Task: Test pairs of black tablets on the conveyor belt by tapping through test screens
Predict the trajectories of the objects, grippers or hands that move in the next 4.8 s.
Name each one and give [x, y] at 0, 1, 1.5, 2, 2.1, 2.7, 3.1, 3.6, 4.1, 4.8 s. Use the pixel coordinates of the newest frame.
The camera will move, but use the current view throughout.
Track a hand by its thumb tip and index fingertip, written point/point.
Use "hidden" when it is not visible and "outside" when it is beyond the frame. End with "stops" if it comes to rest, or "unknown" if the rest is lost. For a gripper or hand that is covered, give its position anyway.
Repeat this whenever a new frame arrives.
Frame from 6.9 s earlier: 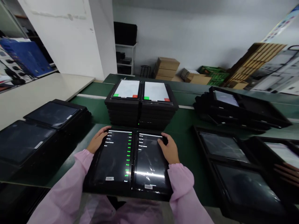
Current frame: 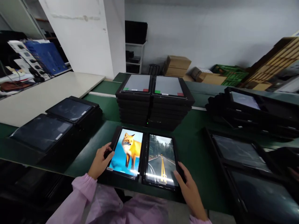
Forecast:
left hand: [113, 151]/[110, 143] [120, 157]/[114, 142] [119, 154]/[115, 142] [114, 152]/[113, 143] [114, 154]/[112, 143] [131, 174]/[135, 162] [130, 170]/[133, 158] [132, 167]/[133, 154] [113, 131]/[113, 127] [117, 133]/[117, 126]
right hand: [177, 170]/[178, 163] [171, 169]/[180, 163] [172, 168]/[179, 162] [177, 168]/[180, 163] [177, 169]/[181, 162] [176, 175]/[176, 167] [171, 175]/[172, 166] [171, 174]/[173, 164] [154, 173]/[156, 163] [155, 168]/[160, 158]

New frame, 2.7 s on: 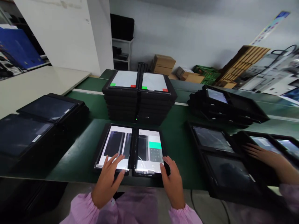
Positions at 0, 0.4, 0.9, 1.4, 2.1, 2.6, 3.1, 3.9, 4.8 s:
left hand: [121, 170]/[124, 158] [120, 167]/[123, 154] [122, 163]/[123, 151] [101, 130]/[101, 126] [106, 132]/[105, 125] [108, 130]/[107, 124] [109, 131]/[107, 125] [105, 130]/[106, 126] [107, 132]/[108, 128]
right hand: [163, 165]/[163, 159] [159, 166]/[159, 159] [159, 165]/[160, 157] [143, 167]/[145, 157] [144, 162]/[149, 152] [146, 160]/[150, 151] [153, 158]/[155, 151] [162, 138]/[163, 136] [164, 140]/[162, 138]

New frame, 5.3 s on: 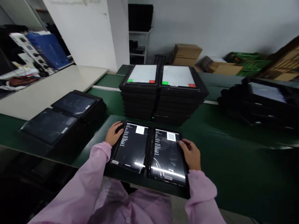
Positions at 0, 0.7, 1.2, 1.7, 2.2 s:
right hand: [180, 142]/[182, 140] [180, 141]/[181, 140] [177, 136]/[180, 138] [179, 137]/[180, 139] [175, 140]/[180, 138]

